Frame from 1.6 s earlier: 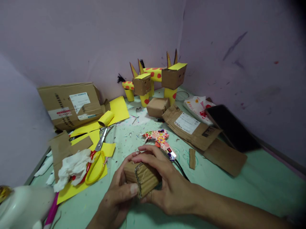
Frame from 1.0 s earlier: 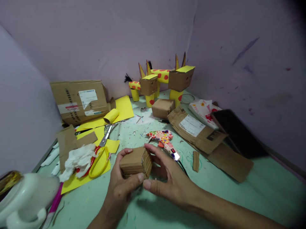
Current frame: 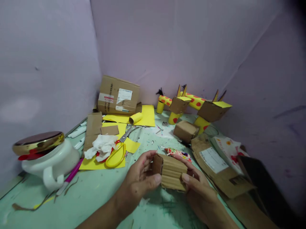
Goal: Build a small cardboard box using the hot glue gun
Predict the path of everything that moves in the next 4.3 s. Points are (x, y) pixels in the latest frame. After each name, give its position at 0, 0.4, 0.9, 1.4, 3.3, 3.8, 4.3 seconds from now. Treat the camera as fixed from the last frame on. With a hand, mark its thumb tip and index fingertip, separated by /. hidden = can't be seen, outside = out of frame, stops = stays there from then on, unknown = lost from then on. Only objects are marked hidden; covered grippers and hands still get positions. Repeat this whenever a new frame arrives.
small corrugated cardboard box: (170, 171) (170, 171) (218, 150) (224, 146) (187, 155) stops
colorful patterned hot glue gun: (180, 155) (180, 155) (180, 155) (182, 158) hidden hidden (145, 161)
left hand: (161, 175)/(158, 154) (164, 181)/(158, 153) (158, 165)/(158, 168) (192, 168)/(183, 150) unknown
right hand: (182, 173)/(174, 158) (182, 172)/(174, 158) (236, 157)/(225, 142) (241, 154)/(236, 140) (197, 158)/(194, 146) (196, 161)/(195, 147) (196, 161)/(195, 147)

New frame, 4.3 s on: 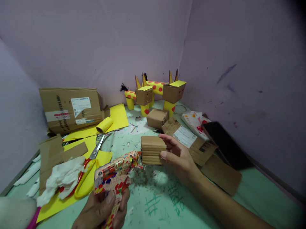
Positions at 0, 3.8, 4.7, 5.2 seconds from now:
small corrugated cardboard box: (153, 150) (157, 146) (161, 141) (147, 167)
colorful patterned hot glue gun: (115, 175) (112, 175) (138, 135) (135, 138)
left hand: (119, 191)/(124, 178) (120, 189)/(120, 179) (142, 141)/(134, 132) (138, 170)/(139, 154)
right hand: (161, 153)/(160, 137) (165, 147)/(166, 134) (171, 140)/(169, 133) (156, 159)/(150, 153)

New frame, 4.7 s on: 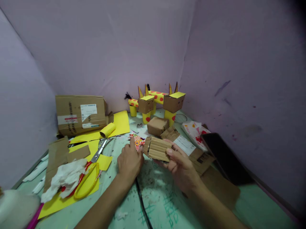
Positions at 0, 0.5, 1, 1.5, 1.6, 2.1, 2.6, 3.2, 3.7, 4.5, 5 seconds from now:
small corrugated cardboard box: (157, 149) (143, 173) (143, 176) (143, 174) (142, 174) (142, 178) (142, 178) (141, 178) (142, 174) stops
left hand: (141, 147)/(135, 138) (134, 175)/(137, 160) (133, 185)/(136, 162) (133, 183)/(137, 160) (133, 182)/(137, 160) (133, 188)/(136, 163) (134, 190)/(136, 164) (135, 186)/(136, 164) (135, 184)/(138, 159) stops
right hand: (167, 149)/(166, 141) (151, 166)/(146, 159) (153, 171)/(146, 160) (153, 170)/(145, 158) (153, 169)/(145, 158) (152, 171)/(144, 160) (151, 173)/(144, 161) (151, 172)/(144, 160) stops

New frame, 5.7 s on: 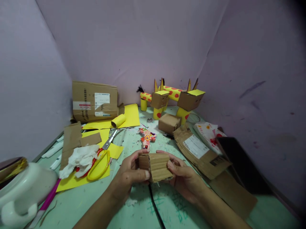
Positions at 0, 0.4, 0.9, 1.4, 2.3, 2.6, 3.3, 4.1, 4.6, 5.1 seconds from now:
left hand: (150, 176)/(149, 153) (149, 174)/(149, 152) (148, 171)/(149, 152) (148, 168)/(150, 152) (149, 166)/(150, 151) (150, 165)/(151, 153) (149, 168)/(149, 154) (150, 168)/(147, 154) (154, 169)/(146, 148) (154, 169)/(139, 145)
right hand: (167, 165)/(159, 153) (166, 164)/(160, 154) (164, 162)/(158, 156) (163, 161)/(156, 155) (165, 161)/(154, 156) (165, 162)/(154, 156) (165, 165)/(154, 158) (165, 164)/(159, 155) (165, 163)/(160, 153) (166, 164)/(160, 152)

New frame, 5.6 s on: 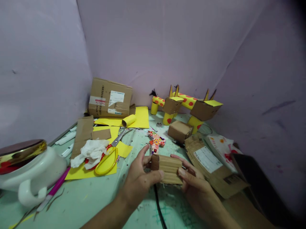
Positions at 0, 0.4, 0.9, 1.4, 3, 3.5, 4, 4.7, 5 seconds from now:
left hand: (164, 172)/(148, 147) (163, 167)/(150, 147) (163, 165)/(153, 148) (157, 161)/(155, 152) unknown
right hand: (178, 169)/(172, 156) (176, 171)/(172, 157) (176, 168)/(173, 157) (173, 170)/(172, 159) (173, 172)/(173, 160) (173, 171)/(174, 161) (171, 173)/(172, 161) (179, 179)/(180, 161) (180, 181)/(180, 161)

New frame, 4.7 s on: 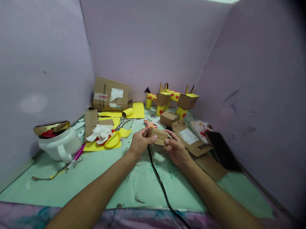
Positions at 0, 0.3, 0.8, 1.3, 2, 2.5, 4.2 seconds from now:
left hand: (153, 129)/(153, 127) (154, 130)/(154, 127) (156, 135)/(152, 125) (155, 130)/(154, 128) (155, 132)/(154, 129) stops

